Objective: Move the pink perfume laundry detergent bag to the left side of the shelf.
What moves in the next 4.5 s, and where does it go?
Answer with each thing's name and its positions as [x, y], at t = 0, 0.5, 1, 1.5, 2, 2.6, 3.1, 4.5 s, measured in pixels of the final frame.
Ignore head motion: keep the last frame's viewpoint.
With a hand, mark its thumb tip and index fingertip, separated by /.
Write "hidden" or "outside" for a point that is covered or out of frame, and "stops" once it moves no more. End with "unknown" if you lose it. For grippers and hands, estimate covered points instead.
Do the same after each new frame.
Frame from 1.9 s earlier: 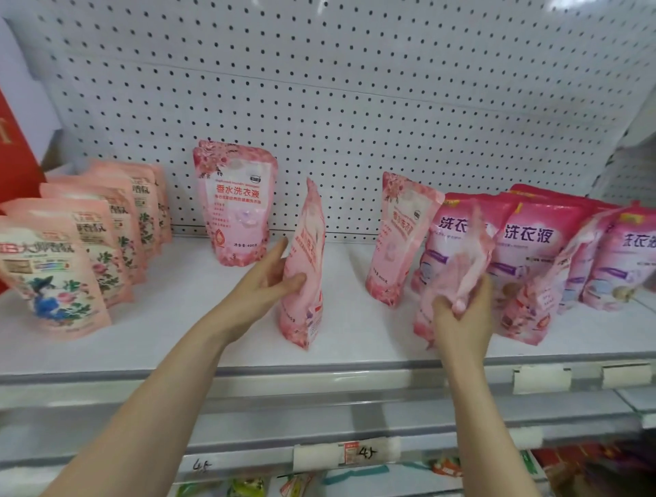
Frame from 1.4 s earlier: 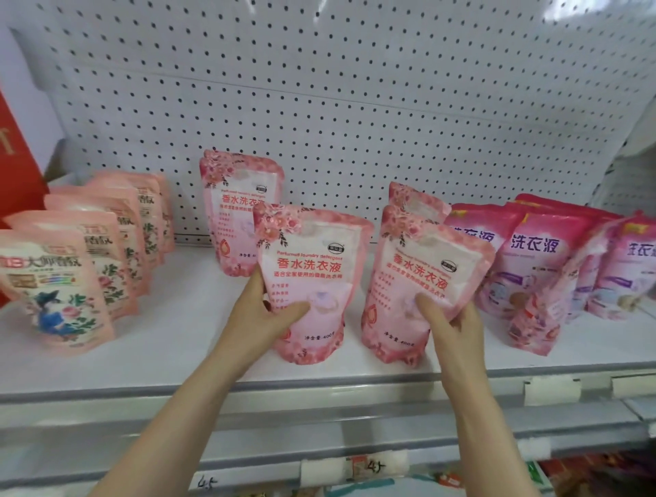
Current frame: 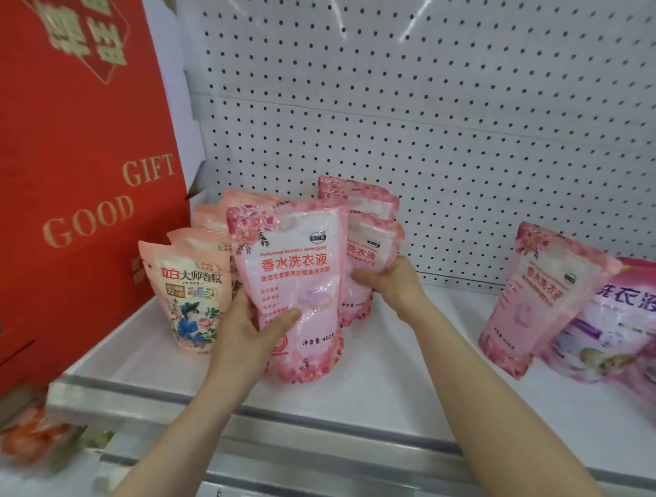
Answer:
light pink perfume detergent pouch: [294, 289] [335, 295] [341, 285] [345, 281] [358, 289] stops
light pink perfume detergent pouch: [366, 260] [360, 208] stops
light pink perfume detergent pouch: [538, 297] [538, 297] [538, 297] [538, 297] [538, 297] [532, 327] [503, 302] [443, 318]
light pink perfume detergent pouch: outside outside outside outside outside outside [599, 334] [569, 349]
left hand: [296, 313]/[280, 284] [327, 321]/[314, 292] [338, 353]/[314, 297] [328, 339]/[309, 297] [499, 376]/[487, 325] [523, 342]/[523, 312] [498, 360]/[478, 305] [444, 339]/[434, 321]
right hand: [351, 278]/[356, 264] [391, 223]/[390, 212] [359, 229]/[360, 232] [413, 239]/[410, 233] outside [652, 413]/outside [588, 380]/[578, 366] [570, 372]/[541, 338]

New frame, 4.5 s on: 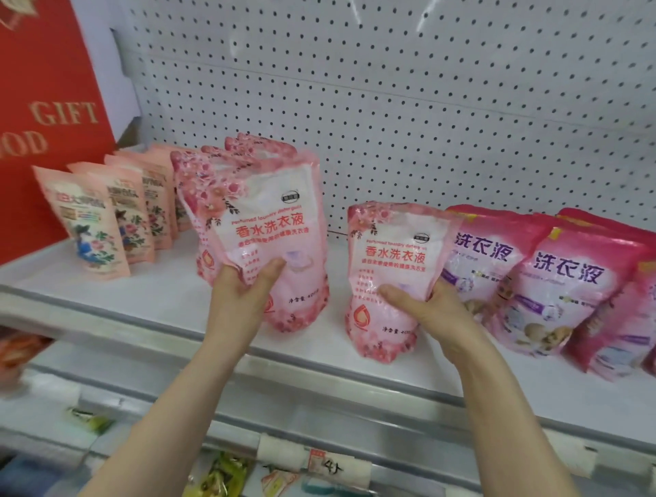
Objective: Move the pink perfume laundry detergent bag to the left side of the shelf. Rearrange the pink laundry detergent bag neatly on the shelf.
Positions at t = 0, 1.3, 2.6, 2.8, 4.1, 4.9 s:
light pink perfume detergent pouch: [275, 241] [129, 230] [233, 245] [234, 246] [219, 251] [219, 251]
light pink perfume detergent pouch: [395, 279] [210, 233] [318, 219] [317, 222] [326, 221] [326, 221]
magenta baby detergent pouch: [480, 261] [480, 261] [480, 261] [480, 261] [464, 271] [391, 267]
magenta baby detergent pouch: [559, 290] [559, 290] [559, 290] [559, 290] [542, 287] [415, 208]
left hand: [277, 260]/[275, 247] [107, 243]/[119, 225] [228, 194]/[226, 170] [227, 196]/[227, 168] [471, 294]/[452, 262] [398, 291]/[375, 257]
right hand: [383, 295]/[386, 274] [206, 283]/[228, 250] [321, 214]/[329, 211] [337, 220]/[351, 211] [523, 314]/[550, 300] [413, 237]/[418, 229]

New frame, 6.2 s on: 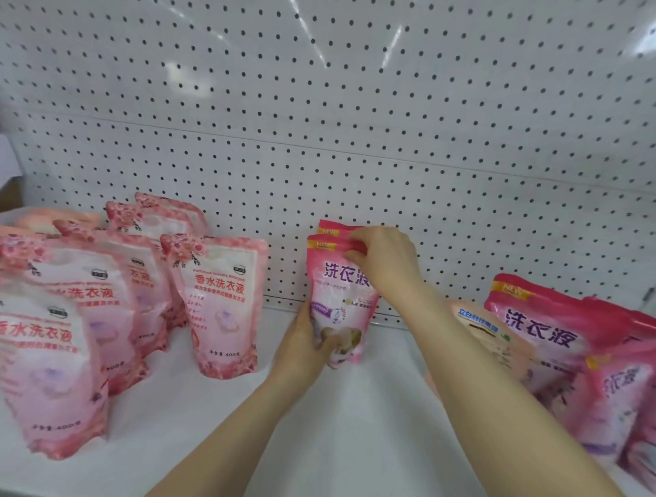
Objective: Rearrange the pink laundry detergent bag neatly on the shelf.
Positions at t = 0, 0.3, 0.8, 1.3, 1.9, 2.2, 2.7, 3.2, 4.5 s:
peach illustrated detergent pouch: [492, 343] [492, 343] [401, 429] [222, 486] outside outside outside outside hidden
left hand: [338, 334]/[322, 302] [348, 341]/[327, 309] outside/[392, 385] outside/[253, 455] outside outside outside outside [530, 391]/[496, 321]
right hand: [343, 248]/[341, 236] [432, 272]/[432, 246] [431, 356]/[407, 331] [251, 398]/[254, 399] outside outside outside outside outside

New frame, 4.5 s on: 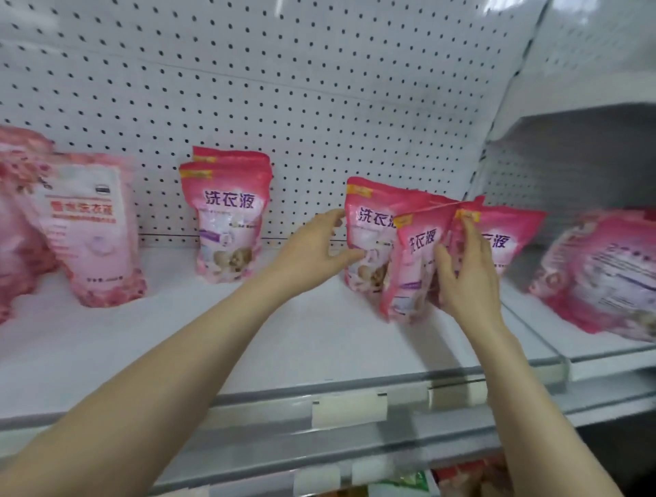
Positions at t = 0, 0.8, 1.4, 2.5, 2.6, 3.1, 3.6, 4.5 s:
magenta baby detergent pouch: [415, 261] [306, 268] [129, 288] [127, 282] [129, 280] [196, 277] [205, 263] [206, 263]
magenta baby detergent pouch: [497, 244] [415, 277] [271, 248] [230, 241] [232, 240] [216, 198] stops
magenta baby detergent pouch: [456, 205] [456, 205] [456, 205] [456, 205] [456, 205] [456, 205] [456, 205] [445, 237]
left hand: [364, 253]/[346, 212] [305, 269]/[298, 251] [108, 282]/[103, 261] [107, 276]/[106, 253] [110, 276]/[107, 253] [191, 275]/[179, 249] [210, 323]/[194, 277] [392, 260]/[349, 218]
right hand: [443, 245]/[465, 216] [419, 273]/[438, 282] [284, 227]/[284, 222] [225, 245]/[230, 233] [222, 245]/[231, 232] [186, 211]/[191, 213] [193, 187]/[199, 199] [427, 254]/[440, 236]

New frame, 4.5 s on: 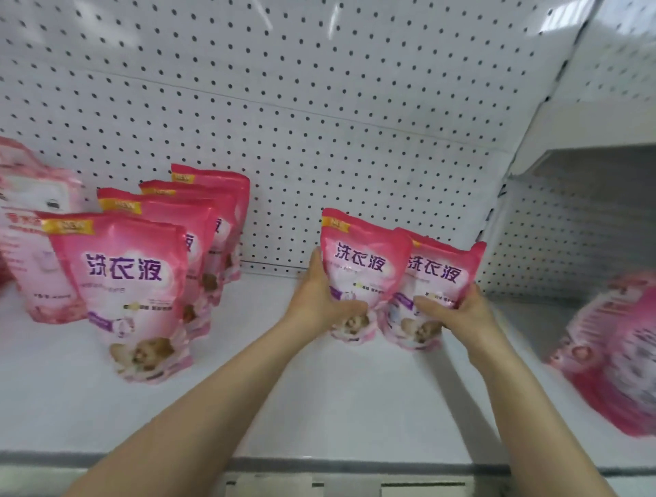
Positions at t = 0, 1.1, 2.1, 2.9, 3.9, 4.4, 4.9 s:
magenta baby detergent pouch: [359, 275] [267, 319] [282, 267] [288, 221] stops
magenta baby detergent pouch: [133, 295] [133, 295] [130, 294] [258, 284] [264, 289] [270, 277] [271, 278]
magenta baby detergent pouch: [428, 290] [283, 229] [238, 193] [238, 193] [276, 196] [288, 195] [288, 197]
left hand: [369, 308]/[330, 252] [278, 349]/[239, 288] [156, 356]/[108, 283] [272, 341]/[234, 286] [266, 345]/[209, 271] [283, 341]/[235, 283] [264, 347]/[239, 294]
right hand: [416, 304]/[437, 282] [275, 255]/[295, 238] [260, 224]/[270, 226] [261, 234]/[273, 247] [287, 204]/[297, 211] [302, 171]/[302, 185] [311, 216]/[303, 209]

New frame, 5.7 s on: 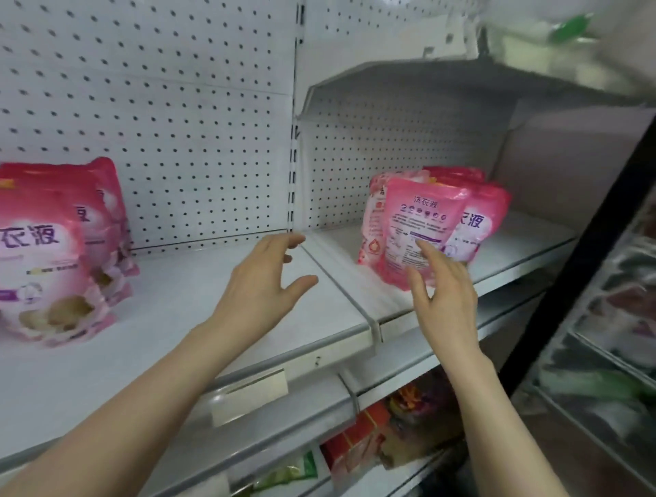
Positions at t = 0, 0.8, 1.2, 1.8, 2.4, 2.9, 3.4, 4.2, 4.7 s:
magenta baby detergent pouch: [415, 231] [399, 244] [362, 238] [255, 275] outside outside outside outside outside
magenta baby detergent pouch: [474, 225] [460, 234] [448, 234] [355, 250] [70, 303] outside outside outside outside
left hand: [315, 275]/[303, 236] [389, 251]/[380, 231] [365, 247]/[337, 239] [239, 274]/[222, 255] outside outside outside outside outside
right hand: [413, 269]/[421, 242] [445, 248]/[451, 241] [432, 248]/[442, 239] [349, 257]/[348, 243] [91, 316]/[106, 279] outside outside [42, 245]/[46, 232] [14, 244]/[18, 237]

